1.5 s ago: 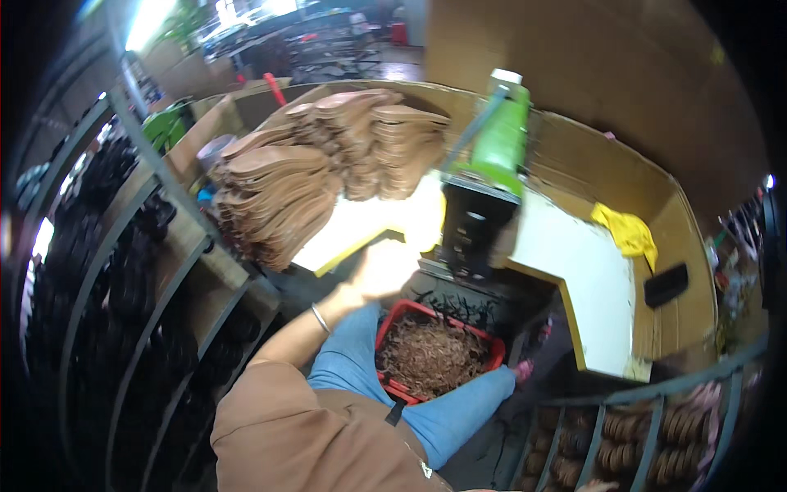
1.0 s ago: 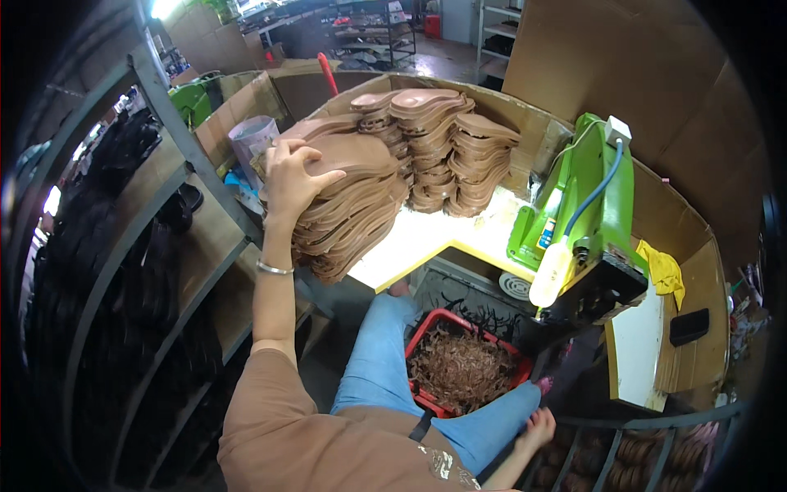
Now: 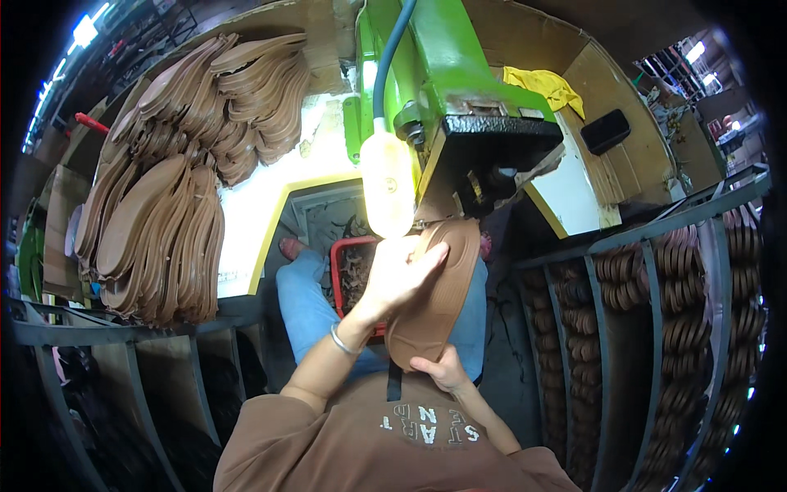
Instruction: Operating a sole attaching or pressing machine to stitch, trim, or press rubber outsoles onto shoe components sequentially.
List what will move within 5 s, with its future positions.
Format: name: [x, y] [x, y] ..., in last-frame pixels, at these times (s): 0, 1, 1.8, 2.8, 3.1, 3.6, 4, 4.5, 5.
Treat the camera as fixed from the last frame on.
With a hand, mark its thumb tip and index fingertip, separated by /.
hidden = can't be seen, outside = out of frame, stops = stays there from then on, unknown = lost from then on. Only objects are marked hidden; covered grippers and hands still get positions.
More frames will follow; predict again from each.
brown rubber sole: [435, 293] [431, 260] [396, 290] [459, 270] [442, 274] [460, 293] [466, 292] [471, 271] [388, 274]
left hand: [444, 250]/[434, 262] [377, 261]/[371, 239] [373, 313]/[369, 296] [409, 269]/[408, 255] [411, 267]/[405, 250] [441, 256]/[434, 246] [456, 246]/[444, 237] [406, 260]/[395, 245] [323, 274]/[319, 259]
right hand: [417, 362]/[415, 344] [513, 229]/[506, 216] [421, 250]/[427, 222] [531, 261]/[530, 252] [498, 273]/[492, 265] [475, 340]/[472, 328] [467, 346]/[462, 332] [539, 272]/[536, 266] [469, 242]/[467, 227]

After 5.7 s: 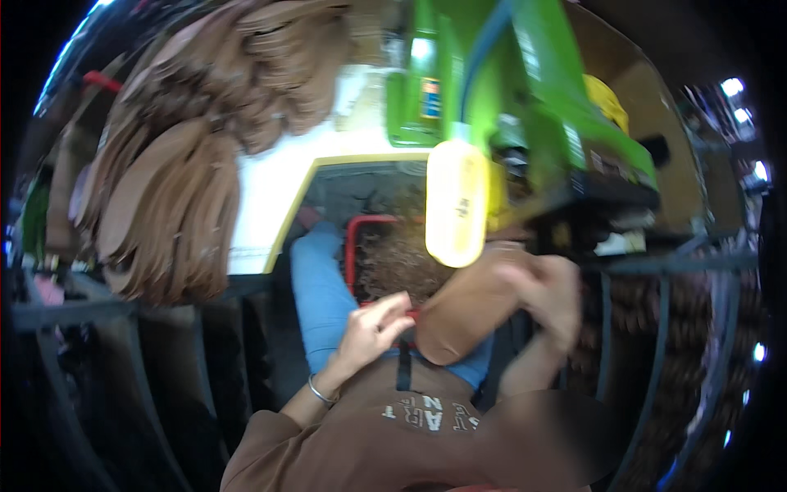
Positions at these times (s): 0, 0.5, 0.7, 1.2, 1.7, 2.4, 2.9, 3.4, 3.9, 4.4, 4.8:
brown rubber sole: [145, 182] [153, 169] [135, 175] [452, 312] [465, 309] [468, 308] [509, 307] [517, 278] [434, 283] [467, 282] [450, 278]
left hand: [405, 323]/[400, 298] [142, 207]/[110, 210] [136, 227]/[105, 228] [444, 310]/[437, 241] [479, 275]/[478, 264] [480, 276]/[472, 254] [487, 288]/[477, 257] [469, 268]/[466, 250] [368, 281]/[366, 257] [410, 281]/[408, 260] [384, 264]/[384, 249]
right hand: [522, 264]/[530, 254] [520, 192]/[519, 189] [473, 228]/[471, 222] [466, 343]/[466, 321] [444, 365]/[442, 347] [439, 365]/[437, 349] [535, 351]/[539, 337] [580, 268]/[582, 257] [521, 268]/[527, 248] [544, 272]/[551, 258] [536, 270]/[540, 262]

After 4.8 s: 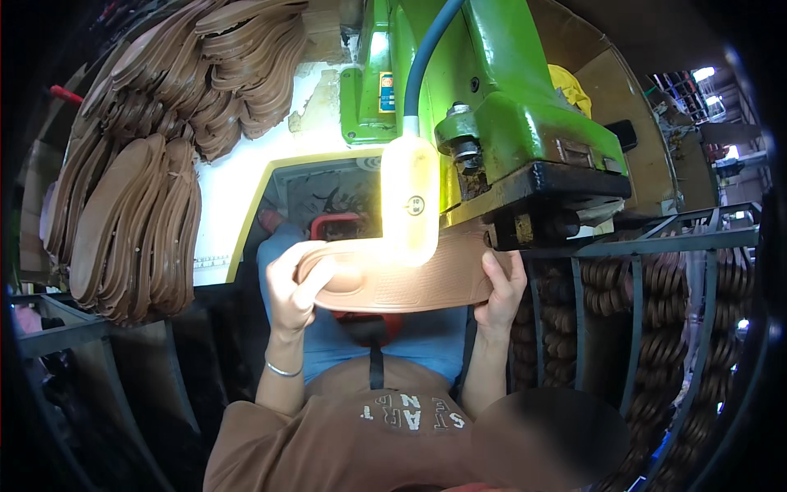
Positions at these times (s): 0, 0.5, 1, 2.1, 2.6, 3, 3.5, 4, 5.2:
brown rubber sole: [400, 273] [388, 303] [427, 272] [428, 309] [484, 278] [442, 281] [432, 309] [460, 269] [557, 227]
left hand: [330, 266]/[328, 250] [347, 334]/[347, 315] [388, 259]/[392, 241] [410, 271]/[406, 261] [430, 275]/[423, 241] [431, 258]/[425, 245] [420, 258]/[416, 245] [405, 260]/[402, 241] [171, 277]/[148, 269]
right hand: [490, 255]/[493, 245] [434, 248]/[441, 224] [517, 248]/[514, 248] [438, 370]/[439, 353] [553, 277]/[555, 264] [462, 315]/[462, 295] [449, 375]/[449, 355] [538, 241]/[536, 224] [609, 224]/[606, 224]

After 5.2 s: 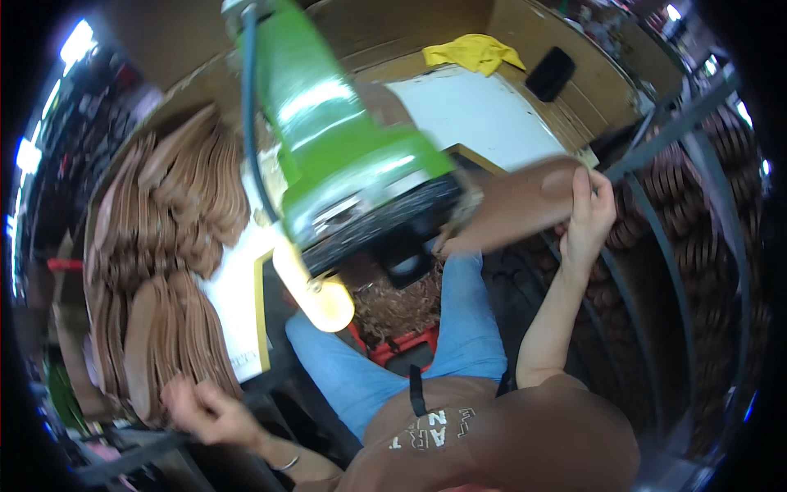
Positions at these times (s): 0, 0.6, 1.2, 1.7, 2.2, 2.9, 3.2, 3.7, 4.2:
brown rubber sole: [516, 204] [447, 109] hidden hidden hidden hidden hidden hidden hidden
brown rubber sole: [144, 344] [139, 354] [440, 322] [461, 305] [430, 287] [372, 349] [412, 331] [413, 334] [451, 327]
left hand: [210, 384]/[191, 383] [153, 406]/[122, 406] [437, 294]/[431, 278] [408, 296]/[406, 283] [369, 310]/[364, 293] [337, 384]/[330, 378] [407, 321]/[401, 308] [402, 299]/[396, 290] [407, 299]/[413, 309]
right hand: [571, 172]/[570, 172] [415, 244]/[416, 227] [445, 368]/[439, 346] [521, 312]/[519, 292] [493, 219]/[488, 189] [406, 289]/[402, 259] [406, 283]/[408, 261] [410, 284]/[411, 262] [487, 380]/[484, 362]

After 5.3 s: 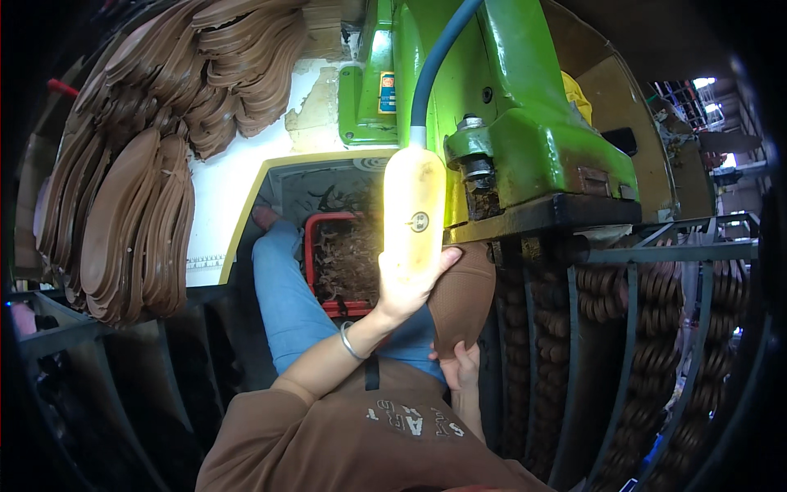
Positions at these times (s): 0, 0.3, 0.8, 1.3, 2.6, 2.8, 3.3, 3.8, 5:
brown rubber sole: [461, 299] [457, 296] [479, 291] [433, 281] [368, 303] [406, 308] [554, 122] [490, 91] [490, 91]
brown rubber sole: [116, 209] [116, 209] [116, 209] [116, 209] [116, 209] [116, 209] [113, 201] [284, 271] [476, 286]
left hand: [453, 255]/[447, 243] [440, 264]/[432, 250] [423, 265]/[415, 251] [370, 271]/[365, 253] [309, 311]/[298, 307] [383, 348]/[377, 338] [104, 261]/[79, 265] [256, 334]/[200, 282] [438, 284]/[432, 253]
right hand: [462, 340]/[458, 323] [471, 340]/[471, 324] [534, 315]/[531, 307] [523, 244]/[518, 227] [415, 256]/[424, 227] [420, 251]/[426, 232] [555, 173]/[562, 167] [415, 266]/[408, 241] [526, 308]/[530, 297]

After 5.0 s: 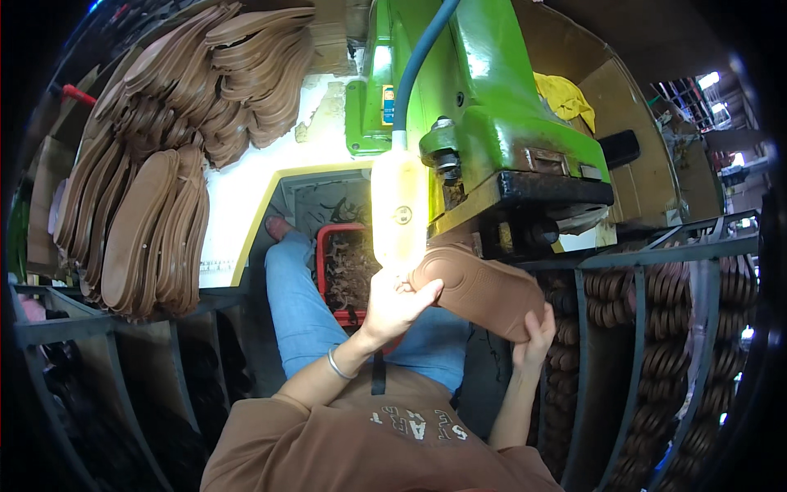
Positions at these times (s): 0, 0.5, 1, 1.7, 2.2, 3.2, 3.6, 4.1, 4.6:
brown rubber sole: [477, 290] [416, 276] [389, 305] [465, 305] [409, 275] [577, 203] [527, 131] stops
brown rubber sole: [135, 228] [135, 228] [135, 228] [135, 228] [135, 228] [135, 228] [146, 222] [417, 305] [317, 283]
left hand: [438, 287]/[433, 257] [361, 279]/[358, 259] [362, 331]/[364, 311] [416, 284]/[413, 259] [348, 260]/[348, 242] [140, 269]/[116, 269] [128, 283]/[111, 283] [414, 306]/[408, 260] [298, 264]/[300, 240]
right hand: [529, 313]/[534, 302] [502, 259]/[510, 243] [427, 259]/[434, 234] [517, 337]/[522, 321] [491, 250]/[496, 222] [630, 237]/[637, 237] [484, 186]/[504, 179] [435, 345]/[439, 322] [466, 282]/[463, 271]

